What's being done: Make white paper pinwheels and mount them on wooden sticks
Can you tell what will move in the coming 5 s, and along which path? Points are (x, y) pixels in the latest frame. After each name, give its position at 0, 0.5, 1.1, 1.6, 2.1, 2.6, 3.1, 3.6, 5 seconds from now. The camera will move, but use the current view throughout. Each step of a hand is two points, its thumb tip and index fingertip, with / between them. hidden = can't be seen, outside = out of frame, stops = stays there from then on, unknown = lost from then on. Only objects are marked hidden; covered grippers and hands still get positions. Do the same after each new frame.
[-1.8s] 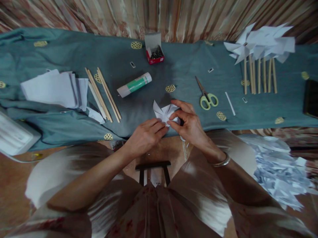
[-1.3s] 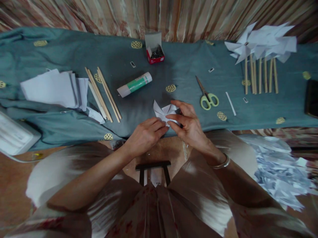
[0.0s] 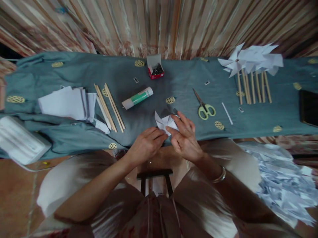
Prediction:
white paper pinwheel: (165, 124) (164, 124) (159, 120) (155, 116) (155, 110) (159, 110) (162, 112) (157, 115) (104, 83)
left hand: (164, 140)/(167, 137) (155, 131)/(153, 124) (163, 126)/(160, 117) (159, 122)/(156, 113) (157, 116)/(153, 106) (162, 117)/(157, 107) (162, 117)/(160, 111) (160, 119)/(156, 116) (107, 84)/(108, 88)
right hand: (173, 136)/(164, 129) (171, 132)/(165, 129) (169, 132)/(158, 124) (164, 129)/(154, 121) (165, 117)/(178, 92) (160, 117)/(168, 98) (163, 116)/(168, 102) (157, 121)/(163, 107) (156, 67)/(154, 70)

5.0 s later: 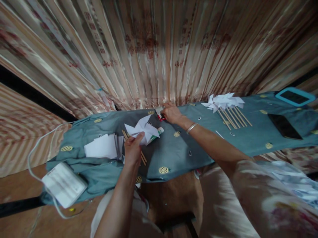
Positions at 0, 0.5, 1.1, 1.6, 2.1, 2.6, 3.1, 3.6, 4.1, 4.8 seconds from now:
white paper pinwheel: (142, 131) (144, 130) (145, 128) (146, 129) (146, 129) (150, 129) (160, 134) (163, 135) (166, 135) (175, 135)
left hand: (145, 132)/(142, 133) (147, 132)/(143, 131) (148, 129)/(144, 130) (149, 130)/(147, 131) (149, 131)/(146, 131) (153, 132)/(150, 132) (163, 136)/(159, 135) (167, 137)/(162, 137) (168, 137)/(165, 137) (179, 138)/(174, 137)
right hand: (165, 114)/(163, 116) (164, 115)/(162, 115) (167, 114)/(167, 115) (166, 115)/(164, 115) (165, 114)/(162, 115) (171, 129)/(171, 130) (179, 142)/(177, 142) (176, 142)/(174, 143) (177, 145)/(173, 145) (194, 141)/(193, 140)

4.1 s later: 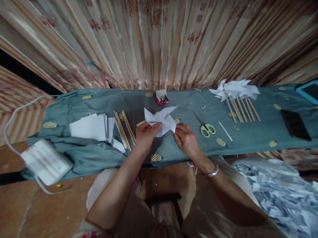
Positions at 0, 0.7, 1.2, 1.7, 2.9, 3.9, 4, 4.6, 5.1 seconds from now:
white paper pinwheel: (161, 121) (171, 122) (186, 124) (189, 126) (189, 128) (188, 127) (187, 127) (188, 128) (188, 130)
left hand: (164, 123)/(160, 123) (176, 126)/(171, 124) (191, 129)/(187, 127) (196, 131)/(188, 128) (196, 132)/(189, 130) (192, 132)/(188, 128) (191, 132)/(188, 128) (195, 133)/(188, 130) (194, 133)/(187, 132)
right hand: (174, 133)/(169, 133) (194, 132)/(193, 130) (193, 132)/(192, 132) (193, 132)/(193, 132) (192, 133)/(192, 132) (192, 132)/(191, 132) (191, 132)/(192, 131) (192, 133)/(196, 112) (191, 133)/(194, 115)

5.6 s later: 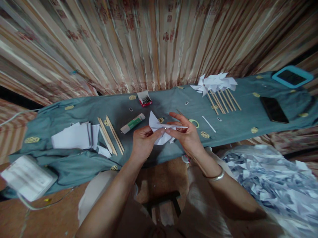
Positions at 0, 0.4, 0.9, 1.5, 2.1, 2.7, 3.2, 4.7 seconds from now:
wooden stick: (115, 134) (115, 134) (115, 134) (115, 134) (115, 134) (115, 134) (115, 134) (110, 128)
left hand: (167, 129)/(163, 128) (168, 130)/(163, 128) (167, 129)/(163, 128) (167, 129)/(163, 127) (166, 129)/(162, 127) (165, 128)/(161, 127) (163, 130)/(158, 128) (109, 133)/(108, 125)
right hand: (165, 130)/(169, 115) (165, 130)/(168, 116) (164, 129)/(168, 116) (164, 129)/(168, 117) (164, 129)/(167, 118) (162, 131)/(165, 120) stops

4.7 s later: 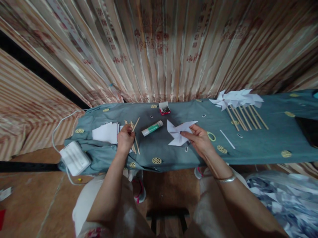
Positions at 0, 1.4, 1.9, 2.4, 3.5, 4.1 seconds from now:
white paper pinwheel: (179, 132) (183, 141) (183, 142) (183, 140) (171, 149) (170, 152)
wooden stick: (133, 129) (173, 148) (173, 148) (173, 150) (168, 182) (168, 182)
left hand: (132, 133)/(132, 126) (174, 151)/(175, 150) (173, 152)/(172, 151) (174, 152)/(173, 154) (173, 172)/(169, 166) (173, 173)/(170, 168)
right hand: (180, 133)/(182, 128) (186, 142)/(187, 140) (188, 143)/(187, 142) (188, 143)/(189, 140) (170, 151)/(170, 144) (170, 153)/(171, 147)

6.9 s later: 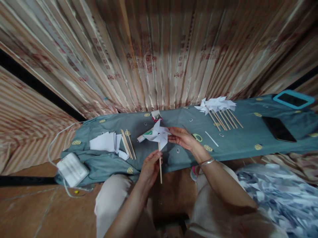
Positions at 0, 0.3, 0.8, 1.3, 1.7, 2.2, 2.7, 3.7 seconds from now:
white paper pinwheel: (159, 134) (163, 126) (166, 122) (163, 120) (161, 120) (162, 120) (162, 121) (168, 122)
metal thumbtack: (159, 134) (163, 125) (166, 122) (163, 119) (161, 119) (162, 120) (162, 121) (168, 122)
wooden stick: (160, 161) (164, 150) (167, 144) (164, 141) (163, 140) (165, 141) stops
left hand: (163, 153)/(160, 152) (167, 143)/(163, 142) (170, 138)/(166, 137) (166, 135)/(164, 134) (166, 135)/(162, 134) (167, 136)/(163, 135) (168, 137)/(164, 135) (170, 139)/(166, 137)
right hand: (168, 132)/(167, 130) (170, 130)/(170, 128) (172, 127)/(173, 124) (175, 120)/(174, 124) (171, 125)/(171, 129) (167, 129)/(168, 131) (164, 133)/(165, 133) (178, 122)/(178, 124)

